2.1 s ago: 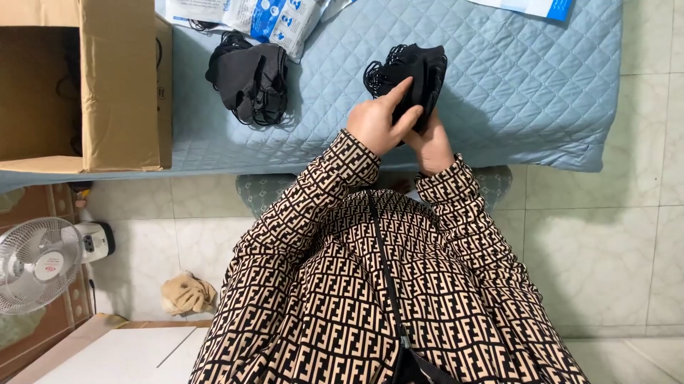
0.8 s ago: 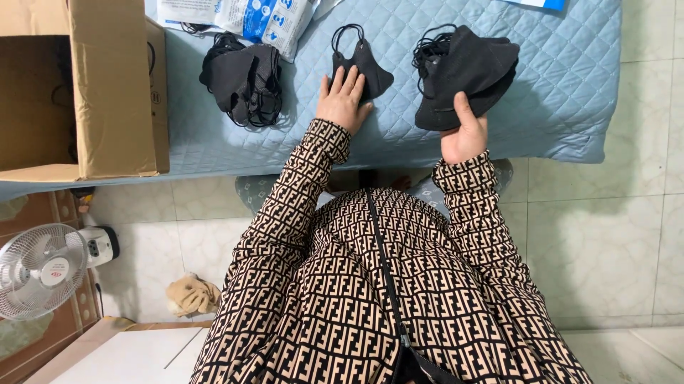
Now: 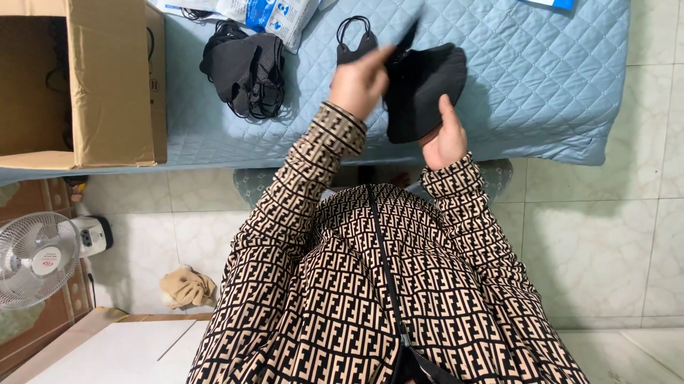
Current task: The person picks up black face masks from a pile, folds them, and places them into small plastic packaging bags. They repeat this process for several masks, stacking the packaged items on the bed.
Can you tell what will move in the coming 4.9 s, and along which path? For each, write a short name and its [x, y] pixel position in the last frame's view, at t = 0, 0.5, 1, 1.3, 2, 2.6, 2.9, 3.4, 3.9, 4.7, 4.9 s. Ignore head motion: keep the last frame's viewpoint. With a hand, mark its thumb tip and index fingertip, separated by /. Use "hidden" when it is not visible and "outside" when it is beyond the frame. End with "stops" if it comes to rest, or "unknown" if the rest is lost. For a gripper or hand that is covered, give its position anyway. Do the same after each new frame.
stack of black face masks: [426, 92] [454, 82] [446, 83] [446, 85] [458, 83] [445, 77] [446, 83] [451, 81] [448, 82] [444, 83] [452, 82]
black face mask: [402, 45] [366, 63] [359, 64] [359, 64] hidden hidden hidden hidden hidden hidden hidden
black face mask: hidden hidden hidden [421, 88] [372, 61] [369, 68] [369, 68] hidden hidden hidden hidden
black face mask: hidden hidden hidden hidden hidden hidden [371, 30] [365, 59] [368, 68] [368, 68] hidden
black face mask: hidden hidden hidden hidden hidden hidden hidden hidden hidden [374, 37] [361, 25]
left hand: [376, 72]/[391, 44] [350, 92]/[358, 73] [426, 132]/[425, 85] [405, 106]/[410, 91] [362, 86]/[364, 64] [424, 118]/[419, 83] [355, 49]/[356, 25] [366, 86]/[364, 61] [422, 121]/[419, 85] [354, 63]/[366, 31] [344, 48]/[352, 19]
right hand: [445, 100]/[427, 89] [465, 99]/[459, 83] [454, 102]/[449, 94] [457, 100]/[452, 85] [481, 98]/[457, 82] [441, 103]/[446, 95] [453, 104]/[459, 87] [453, 104]/[464, 85] [439, 105]/[456, 93] [439, 110]/[457, 88] [446, 108]/[464, 86]

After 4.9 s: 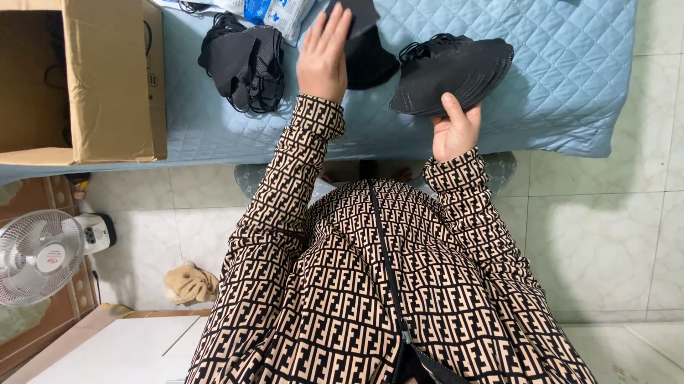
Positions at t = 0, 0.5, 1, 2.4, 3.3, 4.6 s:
black face mask: [357, 17] [349, 50] [349, 50] hidden hidden hidden
black face mask: hidden hidden [407, 86] [351, 54] hidden hidden
black face mask: hidden hidden hidden [419, 87] [357, 52] hidden
left hand: [340, 41]/[347, 11] [382, 84]/[382, 58] [390, 93]/[402, 74] [412, 101]/[413, 75] [364, 81]/[357, 55] [351, 74]/[353, 55]
right hand: [445, 100]/[464, 78] [433, 103]/[450, 81] [435, 99]/[445, 88] [432, 101]/[446, 89] [438, 101]/[456, 78] [440, 101]/[455, 81]

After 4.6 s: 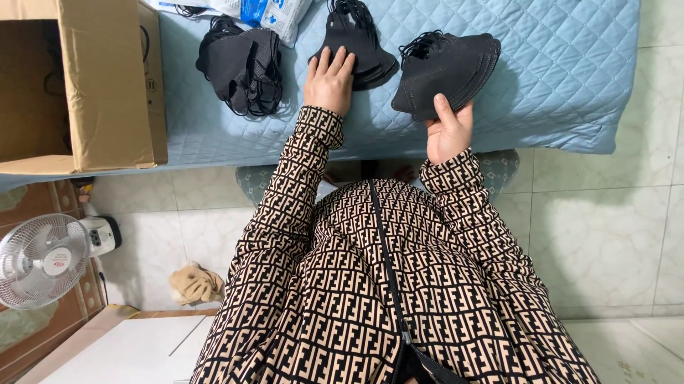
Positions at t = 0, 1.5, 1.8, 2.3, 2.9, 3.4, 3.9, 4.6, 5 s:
black face mask: hidden hidden hidden [389, 41] [358, 51] [354, 63] [354, 63] hidden hidden
black face mask: hidden hidden hidden hidden hidden hidden [360, 25] [355, 59] [365, 61]
left hand: [349, 73]/[351, 54] [353, 81]/[347, 53] [411, 103]/[413, 69] [386, 89]/[386, 60] [333, 84]/[352, 54] [416, 118]/[417, 77] [350, 43]/[361, 17] [353, 91]/[331, 29] [381, 89]/[367, 35]
right hand: [439, 99]/[453, 79] [438, 98]/[450, 79] [439, 97]/[443, 80] [445, 97]/[446, 82] [443, 99]/[452, 82] [438, 99]/[427, 88] [445, 98]/[439, 87] [477, 95]/[449, 74] [461, 96]/[439, 80]

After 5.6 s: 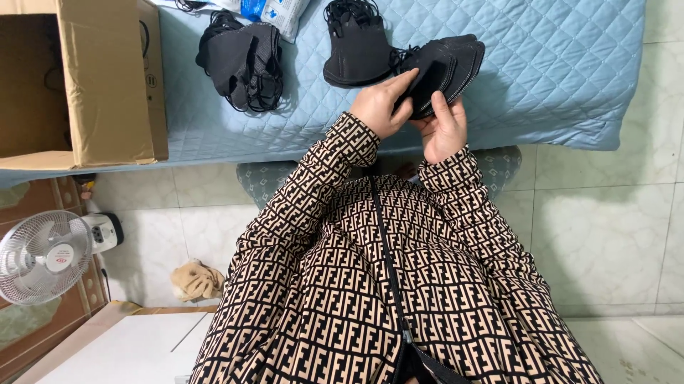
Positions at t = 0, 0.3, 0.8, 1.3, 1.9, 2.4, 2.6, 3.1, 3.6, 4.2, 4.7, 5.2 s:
black face mask: [423, 83] [360, 17] [361, 49] [363, 57] [363, 57] hidden hidden hidden hidden hidden hidden hidden
black face mask: hidden hidden hidden hidden [358, 19] [355, 27] [359, 48] [360, 52] [360, 52] hidden hidden hidden
black face mask: hidden hidden hidden hidden hidden hidden hidden hidden [420, 83] [355, 44] [345, 47] [345, 47]
left hand: [405, 101]/[413, 69] [352, 44]/[349, 6] [373, 80]/[359, 50] [419, 110]/[414, 70] [346, 47]/[350, 16] [347, 51]/[352, 24] [364, 88]/[360, 51] [364, 88]/[349, 31] [406, 93]/[410, 74] [361, 73]/[359, 49] [418, 108]/[417, 72] [362, 59]/[366, 23]
right hand: [439, 96]/[438, 84] [449, 94]/[453, 81] [449, 94]/[454, 79] [436, 96]/[436, 85] [450, 94]/[455, 82] [450, 94]/[455, 80] [449, 94]/[455, 80] [448, 94]/[451, 81] [439, 95]/[446, 91] [448, 95]/[457, 82] [438, 96]/[447, 91] [468, 92]/[442, 82]

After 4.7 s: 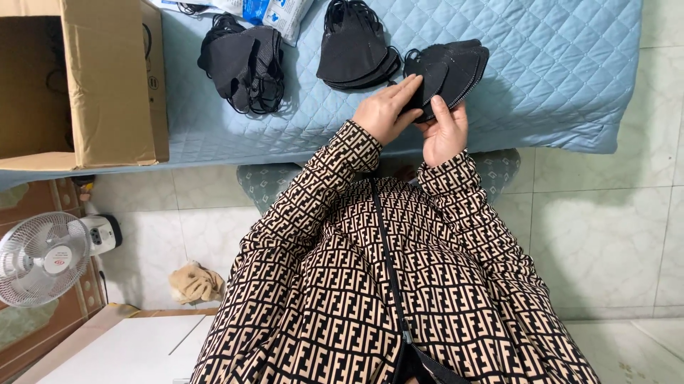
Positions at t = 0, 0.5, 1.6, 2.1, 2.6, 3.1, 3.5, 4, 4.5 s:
stack of black face masks: [447, 75] [446, 70] [436, 73] [442, 70] [441, 73] [436, 72] stops
black face mask: hidden [385, 32] [360, 54] [360, 54] hidden hidden hidden hidden hidden
black face mask: hidden hidden hidden [352, 18] [360, 46] [353, 54] [353, 54] hidden hidden
black face mask: hidden hidden hidden hidden hidden hidden [403, 60] [358, 46] [354, 51]
left hand: [419, 109]/[419, 74] [363, 60]/[368, 25] [427, 115]/[418, 69] [339, 44]/[332, 14] [365, 77]/[360, 57] [421, 111]/[415, 72] [386, 86]/[394, 60] [361, 76]/[357, 52] [415, 101]/[410, 67]
right hand: [439, 98]/[448, 93] [469, 94]/[443, 84] [447, 97]/[439, 102] [449, 96]/[447, 91] [447, 96]/[446, 89] [431, 102]/[431, 94] [444, 98]/[433, 92] [449, 96]/[443, 94] [437, 101]/[432, 94]

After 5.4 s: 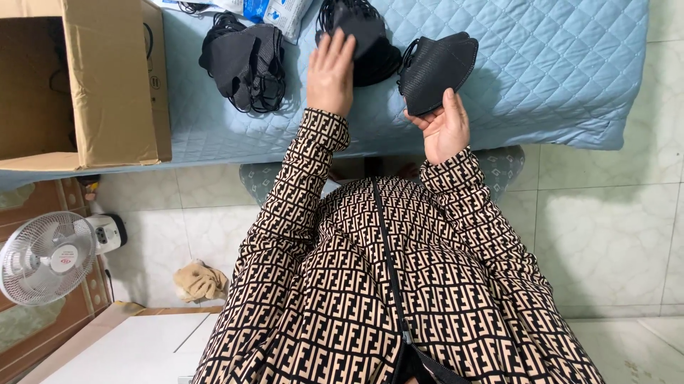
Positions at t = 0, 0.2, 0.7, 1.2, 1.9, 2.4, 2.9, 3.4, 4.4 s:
stack of black face masks: [437, 70] [434, 70] [428, 72] [427, 79] [426, 79] [421, 77] [439, 72] [378, 75] [366, 51]
black face mask: [358, 32] [356, 45] [352, 54] [352, 54] [352, 54] [352, 54] hidden hidden hidden
black face mask: hidden hidden hidden [420, 74] [420, 73] [417, 71] [368, 23] [350, 39] hidden
left hand: [349, 62]/[351, 36] [366, 78]/[355, 54] [421, 113]/[417, 73] [404, 96]/[411, 75] [406, 101]/[409, 78] [400, 110]/[411, 75] [348, 53]/[353, 23] [370, 95]/[344, 40] [355, 60]/[328, 61]
right hand: [451, 93]/[435, 83] [450, 92]/[431, 83] [439, 97]/[430, 94] [437, 95]/[426, 93] [436, 98]/[428, 93] [416, 107]/[417, 92] [445, 98]/[445, 86] [389, 112]/[383, 95] [382, 45]/[391, 36]

